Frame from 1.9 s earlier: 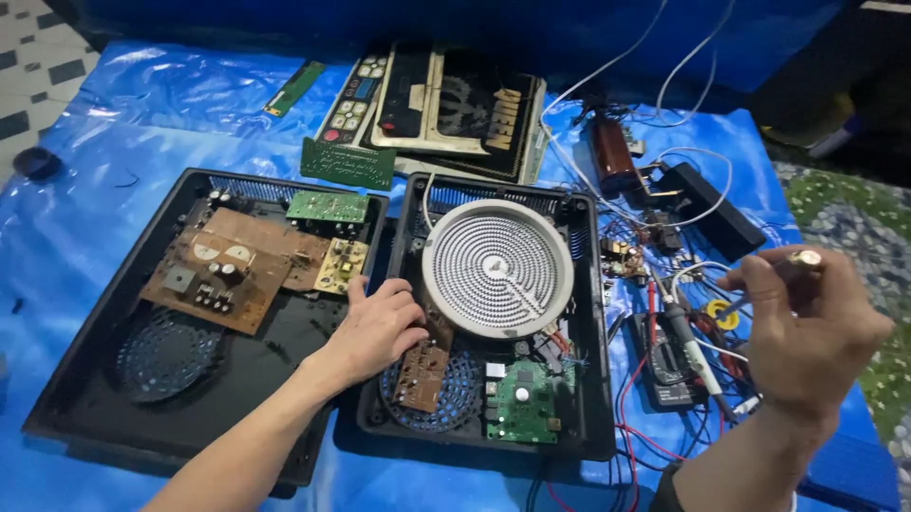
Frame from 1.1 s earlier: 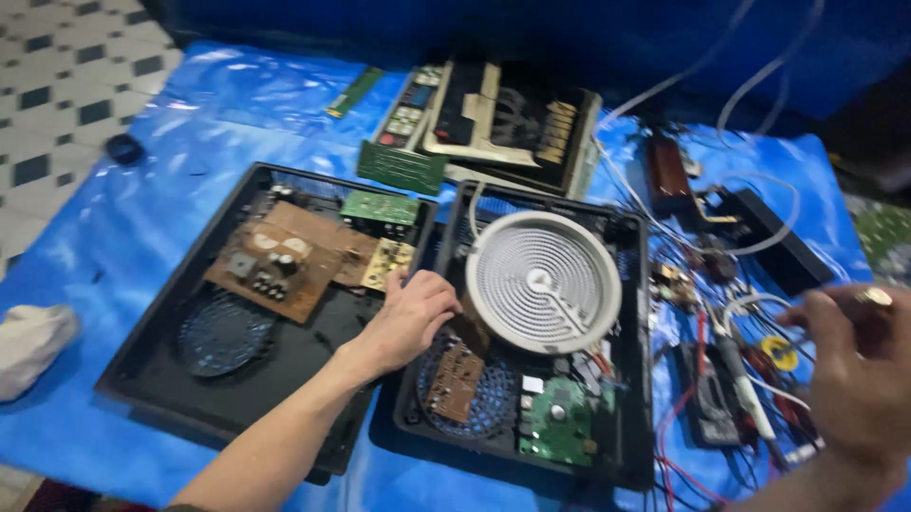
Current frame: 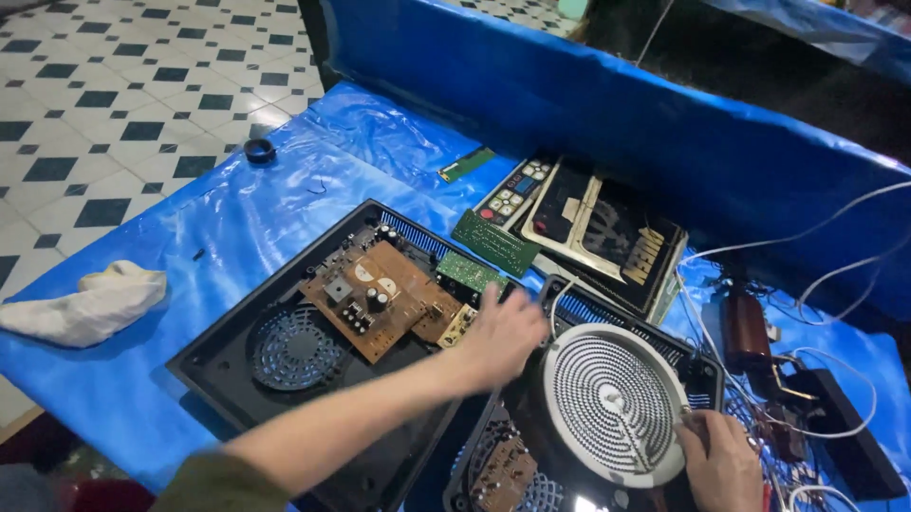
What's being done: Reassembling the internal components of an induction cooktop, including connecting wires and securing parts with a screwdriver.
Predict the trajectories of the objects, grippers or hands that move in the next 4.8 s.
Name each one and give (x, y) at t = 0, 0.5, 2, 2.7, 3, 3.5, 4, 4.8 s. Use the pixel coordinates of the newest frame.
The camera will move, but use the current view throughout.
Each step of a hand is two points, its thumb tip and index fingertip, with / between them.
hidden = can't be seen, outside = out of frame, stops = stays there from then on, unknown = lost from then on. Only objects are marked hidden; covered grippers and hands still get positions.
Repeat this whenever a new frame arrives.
left hand: (512, 332)/(535, 337) (561, 332)/(555, 320) (574, 317)/(583, 283) (551, 329)/(571, 302) (511, 283)/(506, 269) (448, 304)/(439, 313) (451, 313)/(450, 308) (546, 340)/(546, 341)

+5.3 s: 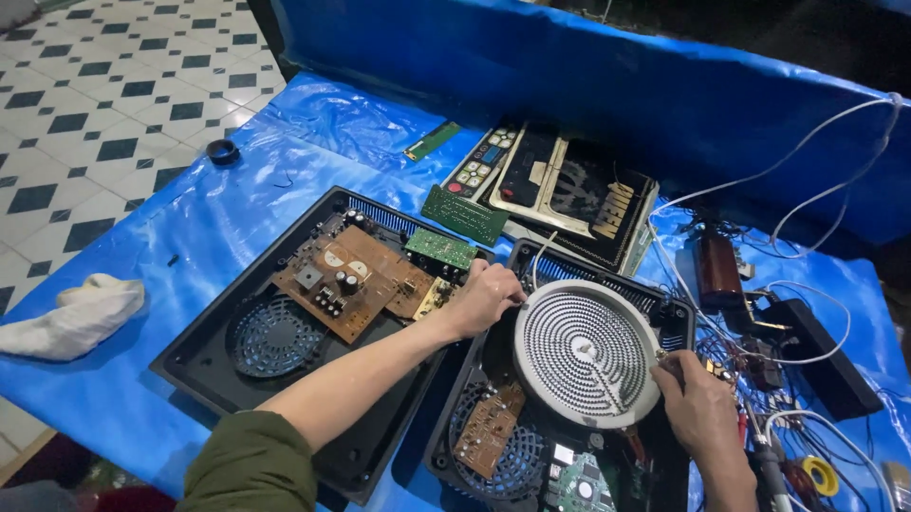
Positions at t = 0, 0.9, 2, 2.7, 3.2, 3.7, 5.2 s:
screwdriver with dark handle and metal cap: (675, 367) (675, 368) (552, 280) (540, 280) (527, 277) (531, 279) (531, 271)
right hand: (656, 369)/(659, 371) (655, 371)/(660, 369) (557, 283)/(556, 271) (542, 282)/(534, 265) (528, 278)/(520, 256) (531, 271)/(529, 249) (532, 263)/(541, 267)

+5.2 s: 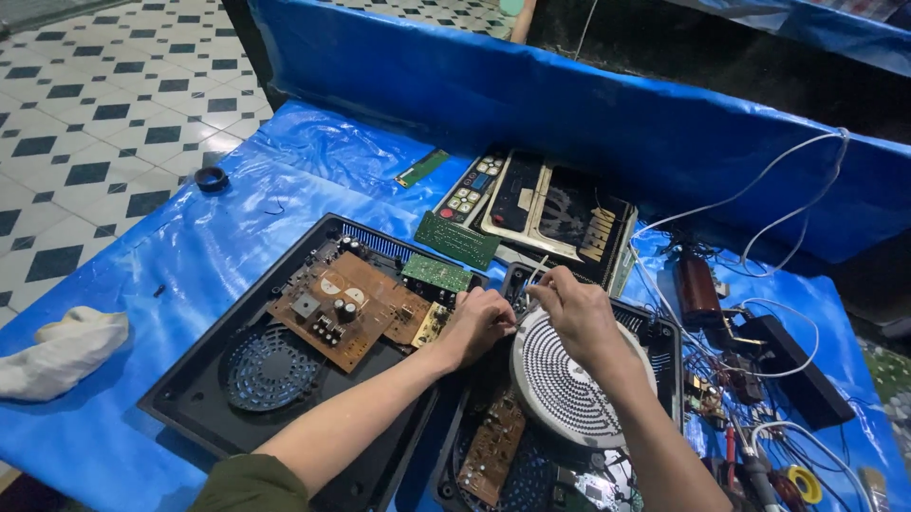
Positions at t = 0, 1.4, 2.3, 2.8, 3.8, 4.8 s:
right hand: (533, 291)/(541, 294) (537, 308)/(521, 297) (539, 287)/(548, 283) (530, 278)/(532, 285) (529, 304)/(512, 283) (532, 301)/(522, 295)

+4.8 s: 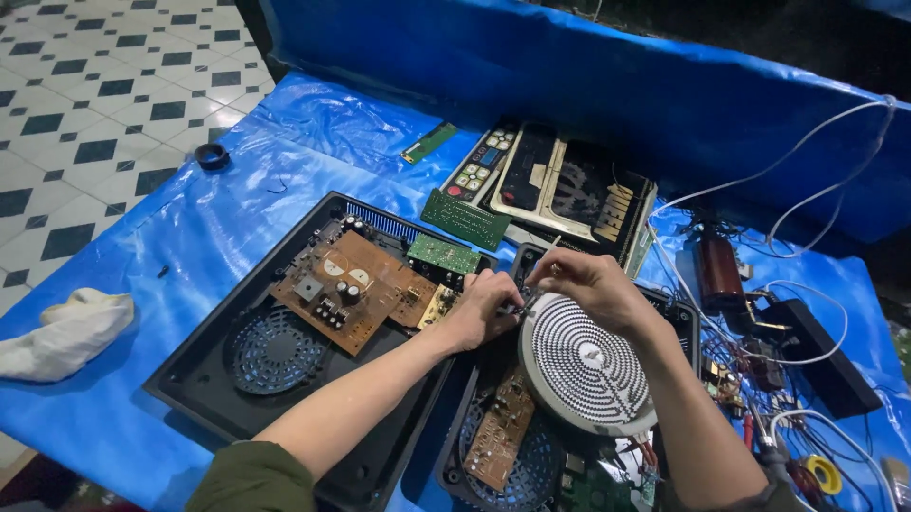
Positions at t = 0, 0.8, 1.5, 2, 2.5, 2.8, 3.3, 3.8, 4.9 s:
screwdriver with dark handle and metal cap: (538, 289) (545, 286) (540, 289) (549, 284) (544, 291) (542, 300) (749, 410) (696, 435) (684, 445)
left hand: (517, 325)/(513, 308) (518, 325)/(515, 308) (520, 325)/(516, 309) (519, 326)/(514, 307) (516, 322)/(512, 307) (517, 322)/(513, 307) (515, 324)/(518, 314) (564, 415)/(555, 404) (565, 406)/(566, 383)
right hand: (540, 286)/(529, 280) (547, 282)/(537, 270) (541, 287)/(529, 284) (544, 267)/(545, 266) (543, 271)/(546, 276) (539, 275)/(542, 279) (745, 399)/(733, 407) (678, 429)/(678, 428) (667, 442)/(671, 449)

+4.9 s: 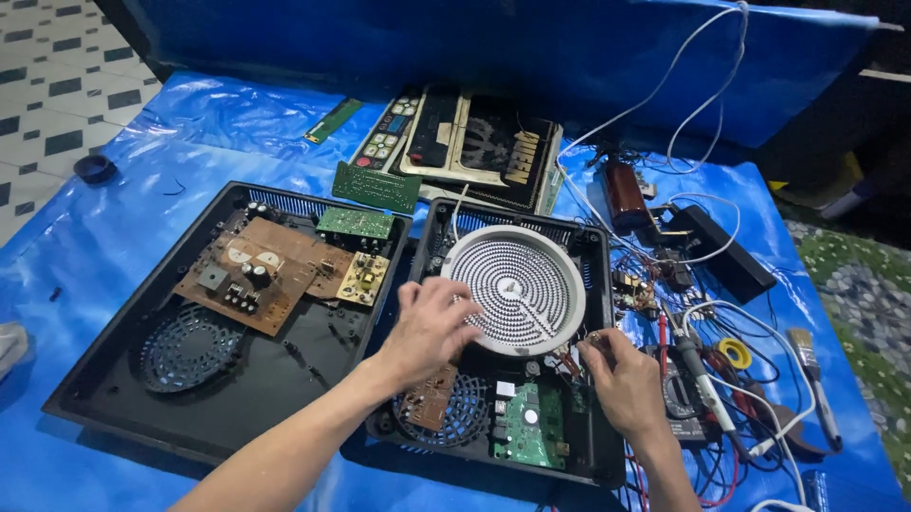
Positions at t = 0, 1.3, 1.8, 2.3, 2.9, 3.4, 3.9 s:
screwdriver with dark handle and metal cap: (598, 347) (582, 361) (579, 362) (580, 361) (578, 361) (576, 362) (605, 351)
left hand: (483, 335)/(481, 313) (435, 321)/(426, 319) (431, 372)/(433, 347) (437, 366)/(434, 349) (436, 375)/(431, 356) (431, 370)/(431, 351) (502, 400)/(505, 374)
right hand: (582, 348)/(588, 354) (565, 363)/(584, 363) (567, 364)/(580, 364) (566, 365)/(582, 363) (567, 366)/(582, 364) (565, 365)/(579, 365) (585, 354)/(601, 342)

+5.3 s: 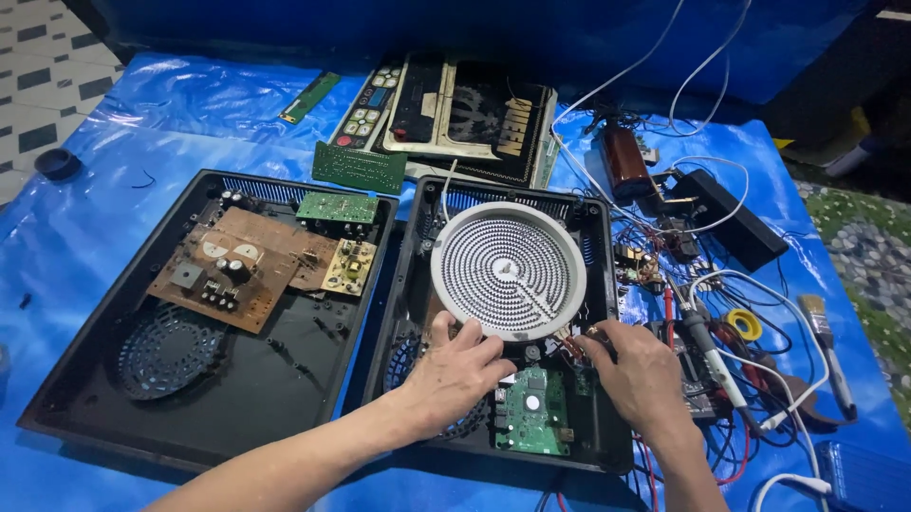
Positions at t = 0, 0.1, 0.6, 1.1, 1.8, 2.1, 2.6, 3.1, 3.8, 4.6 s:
screwdriver with dark handle and metal cap: (598, 338) (598, 339) (598, 339) (674, 345) (597, 354) (590, 352) (575, 350) (575, 356) (566, 367) (555, 365)
left hand: (482, 367)/(508, 362) (488, 366)/(504, 364) (496, 364)/(499, 360) (501, 377)/(487, 357) (500, 378)/(493, 367) stops
right hand: (579, 342)/(595, 334) (578, 342)/(596, 336) (580, 341)/(597, 331) (690, 327)/(671, 319) (606, 338)/(595, 336) (600, 338)/(588, 336) (586, 348)/(575, 313) (582, 350)/(576, 326) (580, 356)/(575, 332) (568, 358)/(563, 337)

